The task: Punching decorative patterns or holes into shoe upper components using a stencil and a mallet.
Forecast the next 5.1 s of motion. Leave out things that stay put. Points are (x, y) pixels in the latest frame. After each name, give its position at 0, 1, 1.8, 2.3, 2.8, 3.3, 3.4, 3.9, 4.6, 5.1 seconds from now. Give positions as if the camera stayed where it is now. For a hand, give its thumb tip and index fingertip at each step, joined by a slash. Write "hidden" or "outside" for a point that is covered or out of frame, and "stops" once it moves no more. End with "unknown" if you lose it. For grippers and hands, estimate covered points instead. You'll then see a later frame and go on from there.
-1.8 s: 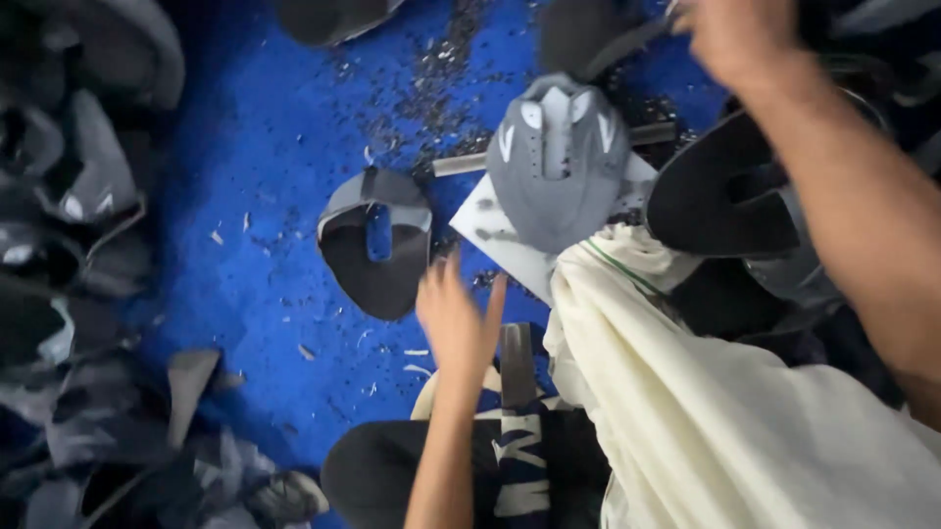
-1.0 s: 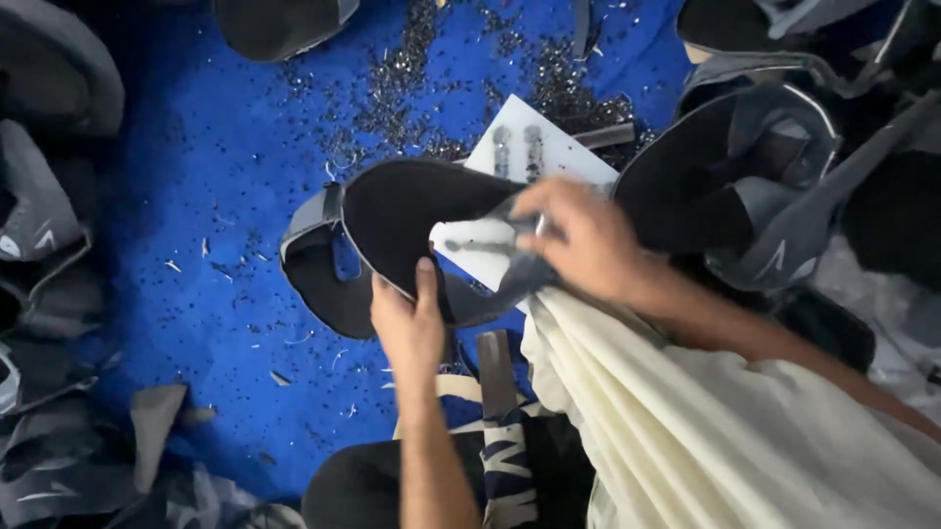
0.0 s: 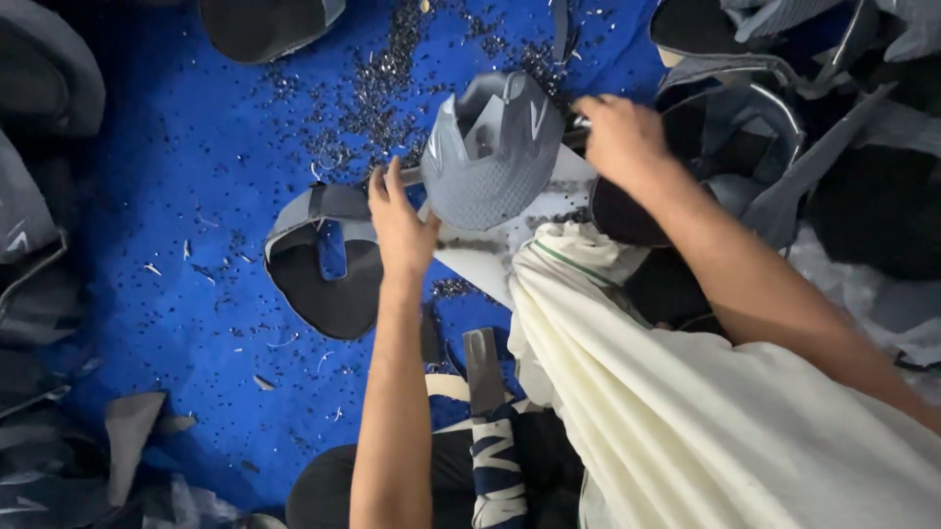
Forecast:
flat metal bar mallet with cloth-wrapped handle: (491, 423) (491, 423) (493, 404) (440, 369) (453, 305) (455, 410) (504, 264) (480, 309) (494, 270) (479, 235)
small steel hole punch: (579, 122) (543, 163) (517, 162) (506, 176) (529, 120) (508, 176) (508, 174) (510, 164) (518, 118) (494, 130)
grey shoe upper with white logos: (493, 151) (497, 169) (502, 175) stops
left hand: (442, 209)/(411, 162) (472, 228)/(482, 210) (522, 423)/(472, 374) (503, 430)/(414, 356) (502, 334)/(475, 330) (504, 354)/(471, 339) (520, 318)/(491, 308) (511, 311)/(481, 305) (522, 301)/(492, 298) (508, 274)/(468, 260)
right hand: (589, 141)/(573, 116) (555, 182)/(525, 153) (508, 161)/(507, 166) (502, 187)/(505, 188) (516, 133)/(511, 149) (511, 176)/(499, 179) (516, 180)/(495, 180) (508, 162)/(494, 154) (504, 113)/(501, 122) (497, 122)/(484, 116)

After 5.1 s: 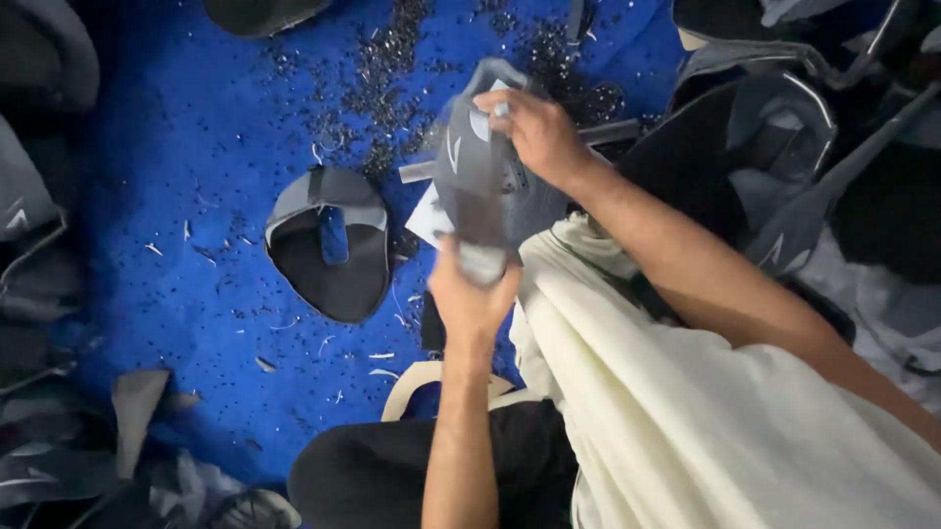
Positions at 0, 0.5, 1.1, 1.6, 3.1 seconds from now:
flat metal bar mallet with cloth-wrapped handle: (479, 228) (377, 375) (389, 307) (389, 298) (446, 269)
small steel hole punch: (500, 113) (482, 153) (484, 127) (483, 115) (494, 91)
left hand: (509, 269)/(468, 252) (472, 381)/(427, 374) (478, 335)/(433, 331) (472, 324)/(430, 320) (480, 312)/(456, 301)
right hand: (504, 105)/(490, 98) (473, 158)/(467, 161) (474, 126)/(471, 130) (472, 113)/(467, 118) (496, 85)/(485, 96)

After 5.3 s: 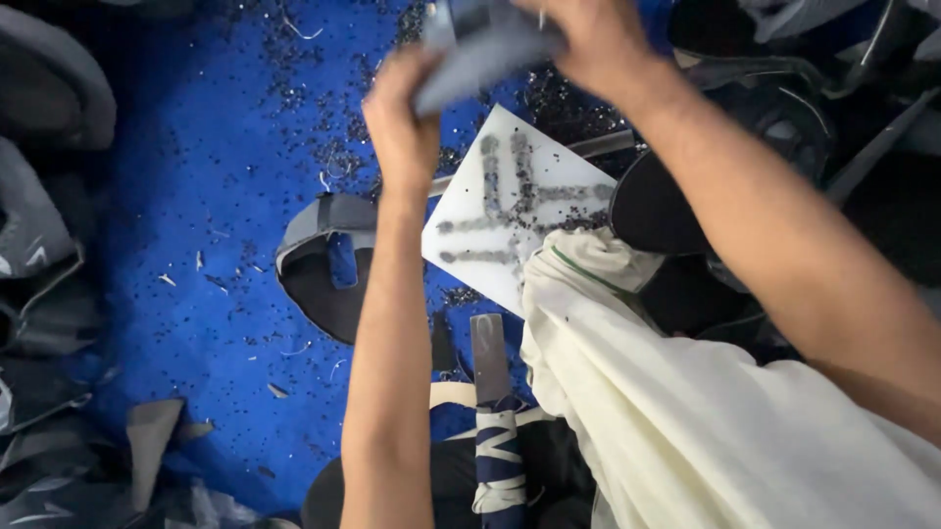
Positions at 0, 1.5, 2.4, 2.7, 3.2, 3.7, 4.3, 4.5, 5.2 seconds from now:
flat metal bar mallet with cloth-wrapped handle: (496, 411) (501, 371) (510, 290) (400, 405) (488, 272) (512, 258) (502, 262) (397, 365) (392, 381)
small steel hole punch: (541, 18) (533, 146) (548, 142) (527, 153) (530, 131) (530, 144) (532, 108) (528, 96) (491, 167)
grey shoe upper with white logos: (482, 47) (519, 183) stops
left hand: (428, 105)/(437, 54) (531, 419)/(476, 370) (550, 331)/(508, 320) (516, 401)/(454, 374) (525, 315)/(492, 298) (540, 298)/(506, 285) (539, 303)/(506, 286) (514, 333)/(445, 326) (488, 391)/(449, 382)
right hand: (542, 37)/(514, 8) (524, 154)/(525, 152) (536, 140)/(530, 151) (518, 146)/(513, 151) (519, 135)/(512, 146) (525, 148)/(518, 151) (520, 114)/(515, 113) (519, 85)/(516, 96) (480, 171)/(474, 172)

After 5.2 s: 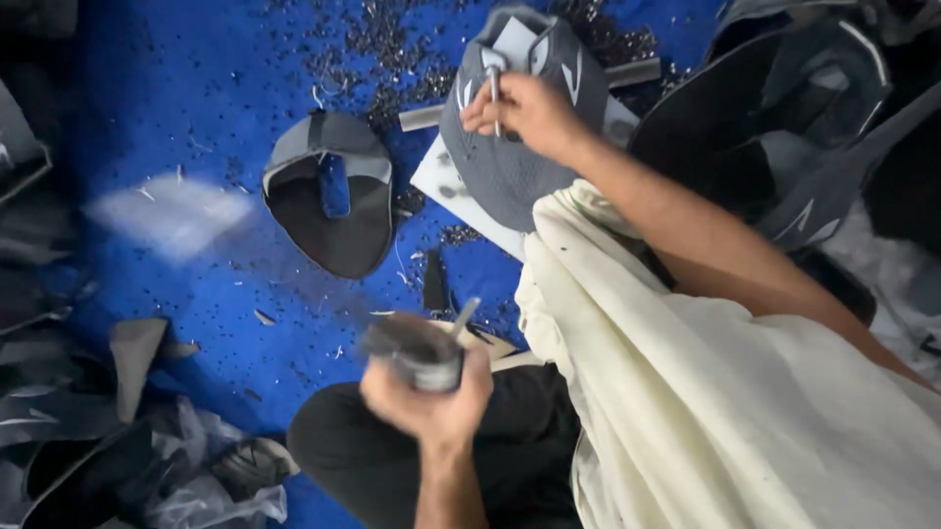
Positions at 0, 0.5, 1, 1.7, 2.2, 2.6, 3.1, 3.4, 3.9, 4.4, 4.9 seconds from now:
flat metal bar mallet with cloth-wrapped handle: (368, 326) (455, 239) (456, 225) (336, 417) (344, 271) (469, 201) (491, 372) stops
small steel hole punch: (496, 103) (498, 99) (494, 82) (498, 38) (502, 15) (504, 48) (515, 255) (531, 242) hidden hidden hidden
grey shoe upper with white logos: (329, 193) (329, 193) (329, 193) (329, 193) (329, 193) (329, 193) (329, 193) (329, 193) (560, 112) outside (511, 108)
left hand: (472, 343)/(431, 330) (502, 273)/(471, 271) (500, 263)/(470, 259) (489, 292)/(426, 287) (481, 272)/(424, 265) (497, 254)/(471, 235) (481, 154)/(432, 146) (284, 132)/(264, 131) (520, 232)/(548, 202) outside (502, 221)/(528, 182)
right hand: (483, 106)/(477, 107) (484, 99)/(475, 98) (485, 83)/(479, 85) (484, 37)/(483, 46) (493, 6)/(488, 17) (495, 55)/(485, 32) (516, 256)/(517, 273) (522, 230)/(507, 254) (590, 133)/(581, 116) unknown

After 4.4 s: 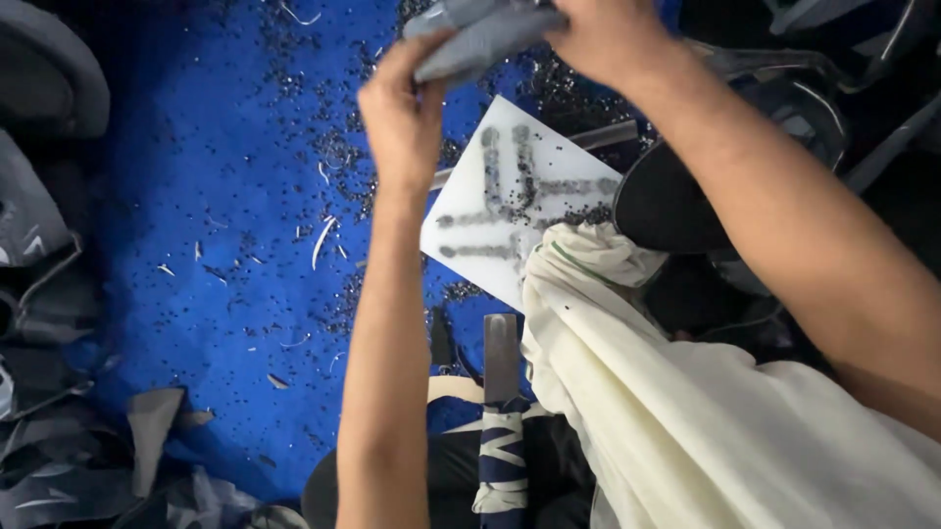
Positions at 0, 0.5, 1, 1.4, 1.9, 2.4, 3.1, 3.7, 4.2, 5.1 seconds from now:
flat metal bar mallet with cloth-wrapped handle: (501, 411) (501, 411) (507, 397) (492, 392) (509, 267) (401, 515) (502, 252) (489, 257) (487, 211) (468, 283)
small steel hole punch: hidden hidden (537, 123) (525, 154) (522, 149) (520, 144) (520, 129) (520, 116) hidden hidden
grey shoe upper with white logos: (482, 37) (501, 174) stops
left hand: (438, 82)/(446, 49) (502, 272)/(523, 236) (535, 433)/(483, 384) (526, 441)/(472, 398) (534, 319)/(499, 309) (509, 388)/(449, 378) (526, 304)/(489, 284) (531, 295)/(496, 282) (511, 273)/(479, 263) (505, 316)/(475, 313)

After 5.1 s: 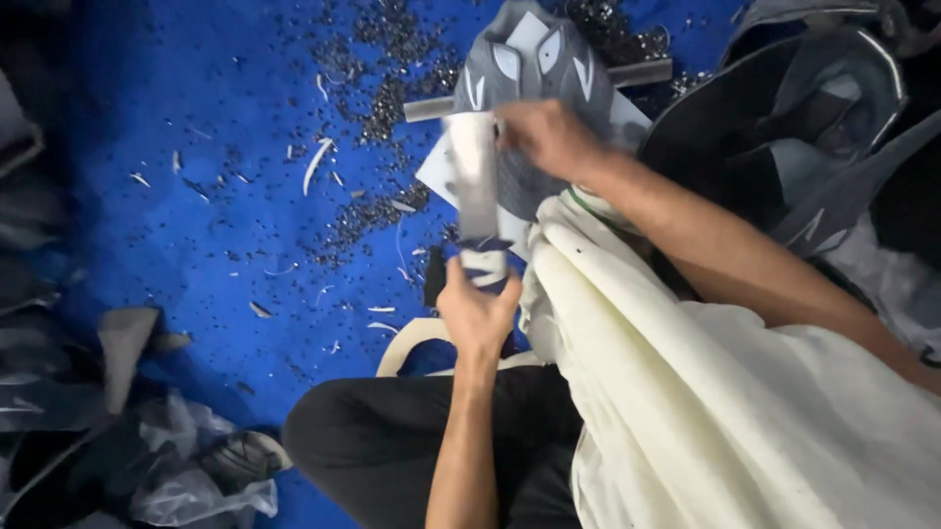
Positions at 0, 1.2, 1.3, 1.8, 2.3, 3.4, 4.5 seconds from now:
flat metal bar mallet with cloth-wrapped handle: (479, 228) (420, 233) (324, 380) (314, 373) (492, 353) (519, 345) (519, 345)
small steel hole punch: hidden (513, 42) (511, 42) (517, 17) (605, 37) (545, 220) (543, 249)
left hand: (511, 269)/(480, 263) (507, 266)/(460, 259) (498, 283)/(431, 273) (493, 273)/(443, 255) (490, 369)/(459, 363) (507, 265)/(501, 250) outside
right hand: (500, 132)/(489, 128) (503, 41)/(498, 42) (501, 46)/(495, 48) (502, 19)/(500, 25) (603, 30)/(591, 42) (533, 220)/(521, 232) (528, 261)/(526, 265)

